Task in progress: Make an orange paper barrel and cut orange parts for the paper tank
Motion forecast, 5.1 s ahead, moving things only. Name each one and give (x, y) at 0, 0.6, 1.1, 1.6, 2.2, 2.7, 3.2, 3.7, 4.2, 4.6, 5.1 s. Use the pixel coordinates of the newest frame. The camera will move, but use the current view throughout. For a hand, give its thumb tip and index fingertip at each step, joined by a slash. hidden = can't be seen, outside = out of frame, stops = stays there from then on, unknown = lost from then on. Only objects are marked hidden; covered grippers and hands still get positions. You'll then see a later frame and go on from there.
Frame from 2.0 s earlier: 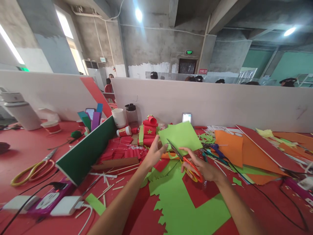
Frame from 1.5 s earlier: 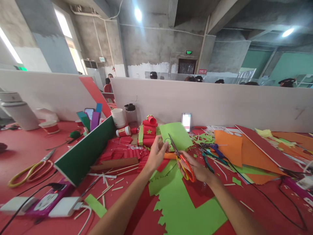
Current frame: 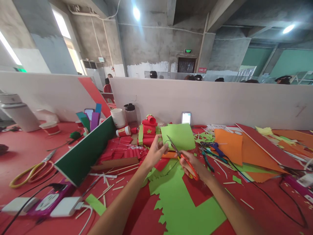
red and yellow scissors: (183, 161) (185, 161) (185, 161) (185, 161) (186, 162) (186, 162) (186, 156) (189, 155) (184, 157) (181, 159) (181, 159)
small green paper sheet: (179, 137) (181, 139) (184, 142) (186, 144) (187, 147) (187, 148) (177, 146) (175, 158) stops
small green paper disc: hidden hidden hidden hidden hidden hidden hidden (177, 154) (170, 142) stops
left hand: (170, 144)/(166, 139) (171, 146)/(167, 140) (168, 142)/(165, 137) (170, 144)/(167, 139) (172, 147)/(167, 139) (171, 150)/(168, 139) (178, 157)/(172, 150) (181, 154)/(176, 157) (170, 143)/(170, 150) (172, 144)/(170, 150) (173, 145)/(171, 150)
right hand: (180, 158)/(175, 158) (180, 159)/(176, 160) (180, 158)/(177, 160) (180, 159)/(176, 160) (180, 161)/(178, 163) (177, 163)/(179, 164) (178, 160)/(180, 151) (180, 153)/(185, 148) (180, 153)/(179, 154) (175, 156)/(175, 158) (175, 157)/(175, 159)

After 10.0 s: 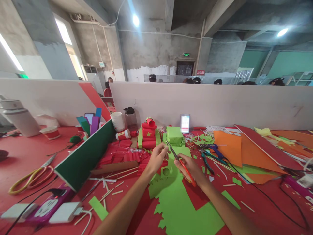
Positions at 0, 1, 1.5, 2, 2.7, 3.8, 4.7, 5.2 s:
red and yellow scissors: (181, 163) (181, 163) (182, 163) (187, 157) (190, 156) (201, 173) (202, 176) (202, 176)
small green paper sheet: (172, 162) (172, 162) (172, 162) (172, 162) (172, 162) (178, 161) (201, 149) (206, 173)
small green paper disc: (168, 147) (168, 148) (168, 149) (175, 157) (172, 155) hidden hidden hidden
left hand: (169, 147)/(167, 152) (169, 148)/(167, 152) (171, 149)/(167, 155) (179, 158)/(176, 162) (175, 153)/(172, 157) (164, 155)/(162, 158) unknown
right hand: (173, 163)/(176, 165) (174, 163)/(177, 166) (174, 164)/(176, 165) (178, 156)/(182, 151) (181, 155)/(184, 149) (193, 158)/(192, 155) (211, 142)/(211, 140) (209, 154)/(209, 157)

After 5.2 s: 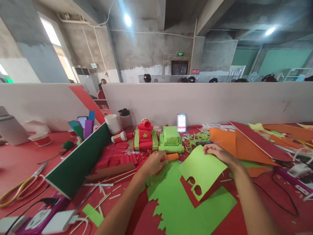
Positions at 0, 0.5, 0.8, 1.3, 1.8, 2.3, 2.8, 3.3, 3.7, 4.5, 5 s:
small green paper sheet: (202, 170) (185, 177) (179, 201) stops
small green paper disc: hidden hidden hidden (183, 148) (184, 149) (184, 149) (180, 151) hidden hidden (171, 154) (176, 157)
orange paper tube: (172, 157) (164, 140) (163, 141) (172, 150) (173, 150) (172, 151) (169, 149) (174, 151) (174, 152) (181, 153) (183, 154)
left hand: (167, 161)/(165, 162) (159, 143)/(155, 146) (158, 143)/(154, 145) (167, 149)/(163, 151) (166, 149)/(162, 151) (166, 150)/(161, 150) (163, 148)/(159, 148) (166, 149)/(163, 150) (166, 148)/(163, 149) (173, 153)/(172, 155) (177, 157)/(174, 156)
right hand: (205, 152)/(205, 154) (197, 162)/(197, 165) (185, 163)/(181, 157) (185, 152)/(182, 144) (186, 151)/(184, 147) (184, 150)/(184, 147) (182, 158)/(180, 154) (181, 153)/(180, 149) (177, 158)/(177, 149) (181, 158)/(178, 154) (180, 157)/(182, 157)

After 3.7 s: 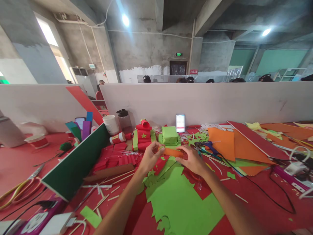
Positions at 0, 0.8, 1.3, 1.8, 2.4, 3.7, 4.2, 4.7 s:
small green paper disc: hidden (170, 155) (174, 157) (175, 159) (177, 162) (176, 161) (173, 154) (166, 165)
orange paper tube: (173, 153) (180, 153) (181, 154) (181, 158) (182, 159) (182, 160) (180, 159) (186, 150)
left hand: (165, 148)/(162, 150) (171, 153)/(170, 155) (175, 158)/(173, 157) (176, 157)/(173, 159) (177, 160)/(176, 158) (176, 158)/(176, 158) (172, 153)/(171, 154) (168, 165)/(167, 166)
right hand: (176, 158)/(175, 149) (180, 158)/(177, 154) (179, 157)/(180, 157) (176, 160)/(178, 160) (176, 160)/(178, 162) (175, 160)/(177, 163) (175, 159)/(178, 162) (182, 147)/(182, 150)

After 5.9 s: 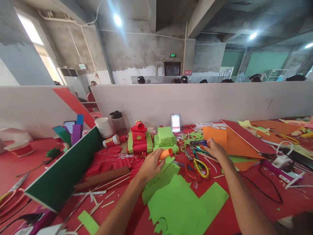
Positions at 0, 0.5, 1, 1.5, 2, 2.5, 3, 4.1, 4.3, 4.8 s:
blue hot glue gun: (204, 143) (205, 137) (208, 129) (196, 139) (190, 147) (188, 147) (188, 146) (189, 144) stops
left hand: (164, 159)/(165, 158) (166, 160)/(166, 158) (167, 157)/(167, 151) (167, 158)/(166, 154) (167, 159)/(166, 156) (168, 160)/(167, 156) (167, 160)/(167, 157) (167, 159)/(166, 158) stops
right hand: (206, 146)/(207, 145) (210, 141)/(211, 139) (209, 138)/(208, 133) (195, 145)/(195, 149) (185, 149)/(186, 155) (183, 150)/(187, 157) (183, 149)/(189, 157) (184, 147)/(190, 155) (184, 146)/(192, 155) (187, 147)/(186, 153)

